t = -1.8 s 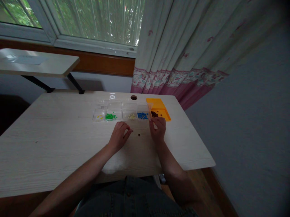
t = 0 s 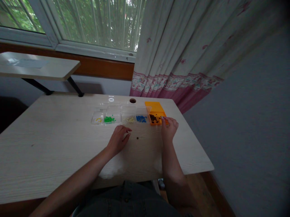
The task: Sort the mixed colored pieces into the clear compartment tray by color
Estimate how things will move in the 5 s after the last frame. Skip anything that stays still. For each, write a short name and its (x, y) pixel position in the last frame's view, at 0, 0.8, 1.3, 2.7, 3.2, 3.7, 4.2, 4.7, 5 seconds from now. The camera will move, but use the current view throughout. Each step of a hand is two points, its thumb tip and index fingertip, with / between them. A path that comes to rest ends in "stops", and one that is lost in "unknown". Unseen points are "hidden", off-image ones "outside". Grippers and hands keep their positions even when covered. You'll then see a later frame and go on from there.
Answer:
clear box of yellow beads: (97, 120) (97, 120) (97, 120) (97, 120) (97, 120) (97, 120) (97, 120) (93, 115) (94, 113)
small dark bead: (137, 138) (137, 138) hidden (129, 133) hidden hidden hidden hidden hidden
left hand: (129, 134)/(132, 132) (133, 143)/(139, 139) (133, 141)/(132, 140) (129, 131)/(128, 135) (130, 133)/(131, 131) (130, 133)/(131, 130) (117, 124)/(118, 117) (103, 112)/(98, 102) (102, 114)/(99, 108)
right hand: (163, 118)/(163, 118) (165, 118)/(162, 118) (164, 118)/(161, 117) (131, 134)/(130, 134) (160, 118)/(160, 119) (167, 117)/(166, 116) (162, 116)/(160, 114) (121, 106)/(124, 93) (114, 108)/(116, 99)

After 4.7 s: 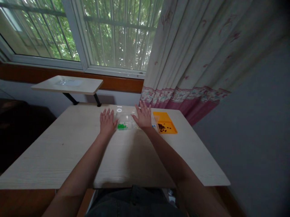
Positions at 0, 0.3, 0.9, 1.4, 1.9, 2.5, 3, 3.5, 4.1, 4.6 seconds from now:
left hand: (117, 120)/(114, 111) (117, 121)/(114, 116) (115, 121)/(115, 121) (118, 126)/(117, 120) stops
right hand: (133, 115)/(136, 104) (126, 116)/(128, 109) (124, 132)/(126, 123) (123, 137)/(125, 125) (124, 137)/(125, 126) (123, 138)/(125, 126) (136, 128)/(134, 122) (153, 119)/(152, 113) (152, 134)/(152, 126) (148, 138)/(151, 127)

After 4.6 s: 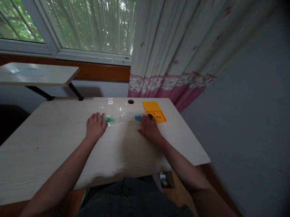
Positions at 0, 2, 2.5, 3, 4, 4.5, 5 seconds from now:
clear box of blue beads: (140, 118) (140, 119) (140, 119) (140, 119) (140, 118) (148, 113) (155, 114)
right hand: (138, 129)/(141, 117) (160, 108)/(160, 107) (163, 110)/(161, 108) (160, 111)/(159, 108) (141, 126)/(139, 114) (149, 118)/(148, 107) (157, 118)/(154, 109)

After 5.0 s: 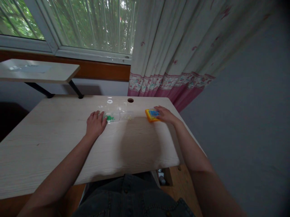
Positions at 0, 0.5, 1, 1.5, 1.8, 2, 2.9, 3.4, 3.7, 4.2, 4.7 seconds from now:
clear box of cream beads: (127, 115) (127, 115) (126, 116) (126, 117) (126, 116) (126, 117) (126, 117) (148, 110) (155, 111) stops
clear box of green beads: (112, 117) (112, 117) (112, 117) (112, 117) (112, 117) (112, 117) (112, 117) (112, 117) (112, 117) (116, 120) (120, 120)
left hand: (106, 118)/(103, 112) (106, 118)/(104, 112) (107, 118)/(104, 112) (107, 118)/(104, 112) (106, 118)/(104, 112) (106, 118)/(104, 112) (107, 118)/(104, 112) (106, 118)/(104, 112) (107, 118)/(104, 110) (112, 123)/(111, 114) (111, 127)/(111, 115)
right hand: (156, 117)/(154, 107) (140, 122)/(137, 118) (127, 123)/(127, 113) (129, 122)/(127, 115) (129, 121)/(127, 115) (129, 121)/(128, 115) (129, 122)/(128, 114) (152, 113)/(150, 106) (158, 114)/(155, 106) (154, 116)/(153, 106) (123, 125)/(122, 116)

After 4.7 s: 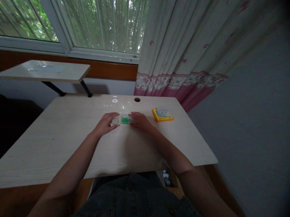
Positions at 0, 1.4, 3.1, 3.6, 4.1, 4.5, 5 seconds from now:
clear box of green beads: (127, 119) (162, 112) (164, 112) (163, 109) (163, 107) stops
clear box of yellow beads: (116, 121) (120, 120) (167, 109) (166, 106) (166, 104) (163, 104) (163, 104)
left hand: (119, 125)/(119, 114) (119, 124)/(118, 115) (122, 124)/(124, 118) (121, 124)/(124, 118) (122, 124)/(124, 119) (123, 135)/(121, 121) (122, 136)/(121, 125)
right hand: (130, 124)/(129, 115) (159, 118)/(157, 110) (166, 120)/(177, 104) unknown

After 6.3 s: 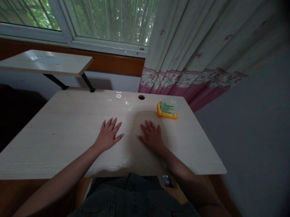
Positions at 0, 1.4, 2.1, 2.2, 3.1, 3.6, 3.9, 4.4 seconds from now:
orange hinged box of dark beads: (167, 113) (167, 113) (167, 113) (167, 113) (148, 117) (141, 118) (135, 118) (133, 119)
clear box of green beads: (168, 108) (168, 108) (168, 108) (168, 108) (149, 111) (141, 112) (133, 111) (130, 114)
clear box of yellow beads: (169, 104) (169, 104) (169, 104) (169, 104) (151, 107) (143, 108) (136, 107) (131, 106)
left hand: (123, 135)/(123, 123) (123, 135)/(122, 123) (122, 135)/(122, 123) (122, 134)/(123, 123) (120, 131)/(122, 122) (119, 130)/(121, 122) (116, 127)/(118, 119) (114, 125)/(116, 118)

